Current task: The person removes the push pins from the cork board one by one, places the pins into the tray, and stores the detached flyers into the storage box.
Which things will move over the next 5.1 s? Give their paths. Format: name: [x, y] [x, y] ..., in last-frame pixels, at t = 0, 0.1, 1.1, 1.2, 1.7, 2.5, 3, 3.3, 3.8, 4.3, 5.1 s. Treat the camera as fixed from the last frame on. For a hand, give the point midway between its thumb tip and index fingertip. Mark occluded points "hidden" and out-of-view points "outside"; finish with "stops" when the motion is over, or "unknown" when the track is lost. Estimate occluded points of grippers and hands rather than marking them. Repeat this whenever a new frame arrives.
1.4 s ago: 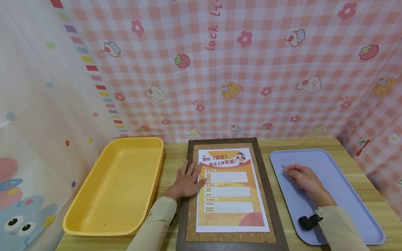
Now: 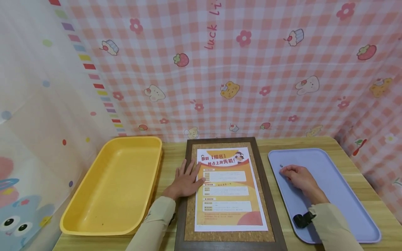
right hand: [276, 169] [276, 169] [276, 167] [277, 167] [275, 163] [262, 155] [254, 153] [249, 151] [243, 149] [239, 149] [239, 152]

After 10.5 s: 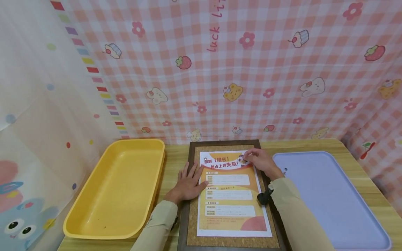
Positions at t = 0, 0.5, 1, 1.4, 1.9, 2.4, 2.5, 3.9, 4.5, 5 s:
small metal push pin: [244, 156] [247, 155] [249, 154] [254, 153] [261, 155] [272, 157] [274, 157] [290, 163] [292, 165] [291, 167]
right hand: [241, 155] [243, 154] [246, 153] [251, 152] [258, 154] [267, 156] [269, 156] [286, 161] [289, 164] [288, 164]

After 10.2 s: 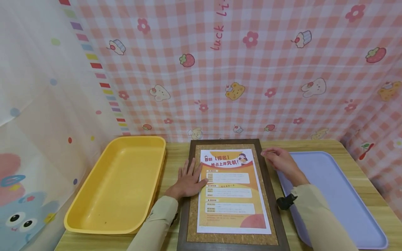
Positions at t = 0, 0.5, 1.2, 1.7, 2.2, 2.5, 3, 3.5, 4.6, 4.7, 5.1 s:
right hand: [258, 151] [245, 150] [225, 151] [216, 152] [209, 154] [207, 154] stops

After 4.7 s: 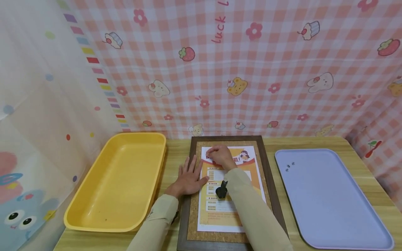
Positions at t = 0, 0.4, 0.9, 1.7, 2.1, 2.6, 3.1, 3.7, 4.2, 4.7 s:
small metal push pin: [207, 153] [207, 154] [207, 154] [207, 154] [207, 154] [207, 154] [207, 154] [207, 155] [211, 155] [215, 154]
right hand: [206, 152] [206, 153] [206, 153] [207, 153] [206, 154] [206, 153] [207, 153] [209, 153] [211, 154] [214, 154]

